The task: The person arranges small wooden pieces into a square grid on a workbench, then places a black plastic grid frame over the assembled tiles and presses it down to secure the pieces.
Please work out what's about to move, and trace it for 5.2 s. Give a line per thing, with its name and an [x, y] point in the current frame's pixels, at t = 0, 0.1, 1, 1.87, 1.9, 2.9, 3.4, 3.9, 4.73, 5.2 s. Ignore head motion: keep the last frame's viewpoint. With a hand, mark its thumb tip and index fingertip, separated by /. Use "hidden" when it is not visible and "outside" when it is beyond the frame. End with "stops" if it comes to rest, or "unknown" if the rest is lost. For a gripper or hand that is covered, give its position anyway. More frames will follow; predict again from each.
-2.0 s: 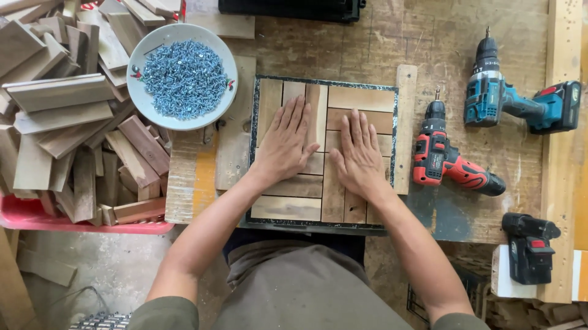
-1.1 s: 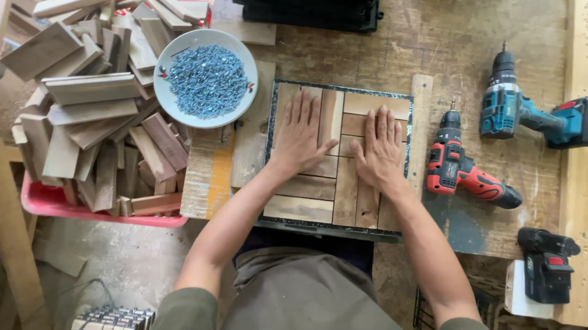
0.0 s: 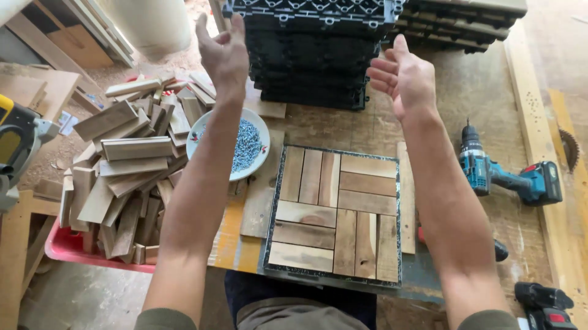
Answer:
black plastic grid frame: [312, 6] [312, 6] outside [343, 109] [347, 132] [334, 203] stops
left hand: [235, 17]/[202, 14] outside/[223, 1] outside/[241, 5] [183, 159]/[228, 99] [152, 159]/[211, 98] [286, 185]/[279, 175] [290, 189]/[282, 174] [291, 189]/[282, 174] [288, 178]/[282, 174] [295, 146]/[288, 148]
right hand: [399, 39]/[384, 53] [394, 19]/[380, 42] [388, 2]/[381, 19] [469, 79]/[462, 90] [468, 92]/[461, 103] [388, 170]/[398, 156] [391, 173]/[403, 157] [392, 174]/[402, 157] [392, 172]/[400, 159] [387, 159]/[394, 155]

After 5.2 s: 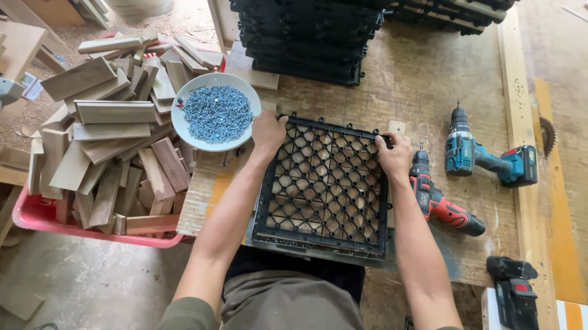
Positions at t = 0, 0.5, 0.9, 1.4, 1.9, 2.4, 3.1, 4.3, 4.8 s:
left hand: [286, 119]/[279, 121] [279, 120]/[276, 123] [277, 120]/[279, 124] [277, 117]/[274, 121] [278, 119]/[276, 125] [295, 121]/[288, 116] [309, 141]/[289, 116] [314, 243]/[317, 221] [311, 241]/[313, 222]
right hand: [378, 137]/[385, 134] [378, 135]/[384, 133] [371, 132]/[385, 134] [329, 119]/[331, 108] [324, 124]/[325, 122] [358, 132]/[367, 131] [357, 143]/[367, 130] [367, 248]/[372, 239] [368, 250]/[371, 240]

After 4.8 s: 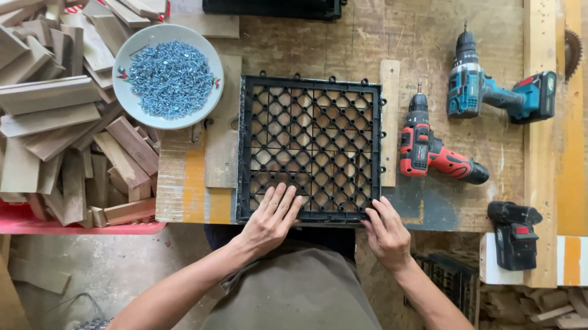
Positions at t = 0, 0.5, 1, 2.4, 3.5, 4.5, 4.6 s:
black plastic grid frame: [312, 148] [312, 148] [312, 146] [314, 158] [314, 162] [312, 158] [310, 157]
left hand: [301, 218]/[302, 199] [263, 218]/[262, 200] [265, 217]/[262, 199] [295, 231]/[287, 217] [288, 230]/[295, 219] [262, 224]/[252, 216] [261, 226]/[251, 217]
right hand: [363, 219]/[366, 208] [365, 224]/[368, 212] [362, 221]/[364, 208] [370, 229]/[374, 219] [365, 229]/[364, 217] stops

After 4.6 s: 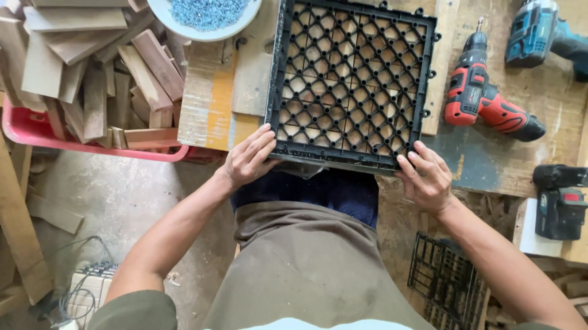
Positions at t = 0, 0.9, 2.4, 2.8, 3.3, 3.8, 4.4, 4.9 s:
left hand: [285, 154]/[277, 141] [300, 164]/[298, 147] [336, 46]/outside [334, 51]/outside [332, 59]/outside [297, 7]/outside outside/[291, 2] [289, 3]/[283, 4]
right hand: [394, 171]/[397, 158] [356, 169]/[365, 155] [388, 28]/outside [377, 30]/[398, 5] [377, 36]/[399, 6] [370, 41]/[398, 9] [365, 26]/outside outside

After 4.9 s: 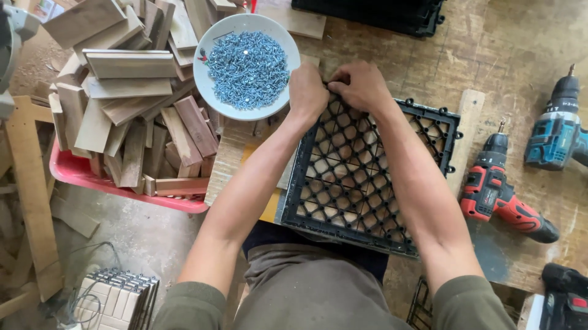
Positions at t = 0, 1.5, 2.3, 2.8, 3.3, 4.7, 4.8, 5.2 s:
left hand: [320, 89]/[315, 92] [321, 76]/[314, 80] [319, 74]/[318, 76] [368, 151]/[355, 95] [365, 171]/[355, 99] [349, 216]/[379, 145] [352, 216]/[381, 146] [354, 222]/[368, 159]
right hand: [330, 84]/[331, 84] [329, 85]/[329, 81] [327, 89]/[328, 85] [373, 115]/[379, 85] [394, 156]/[427, 120] [375, 209]/[405, 165] [376, 209]/[408, 166] [370, 238]/[385, 178]

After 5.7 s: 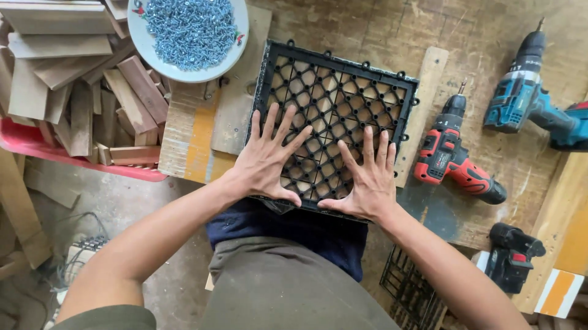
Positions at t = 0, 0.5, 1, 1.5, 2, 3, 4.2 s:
left hand: [303, 206]/[312, 129] [300, 204]/[309, 129] [299, 207]/[309, 130] [318, 174]/[317, 92] [317, 167]/[317, 93] [333, 154]/[335, 113] [218, 33]/[212, 30]
right hand: [318, 209]/[339, 141] [316, 205]/[334, 140] [310, 206]/[328, 142] [325, 172]/[345, 113] [280, 207]/[274, 191] [296, 179]/[323, 133] [353, 141]/[370, 111]

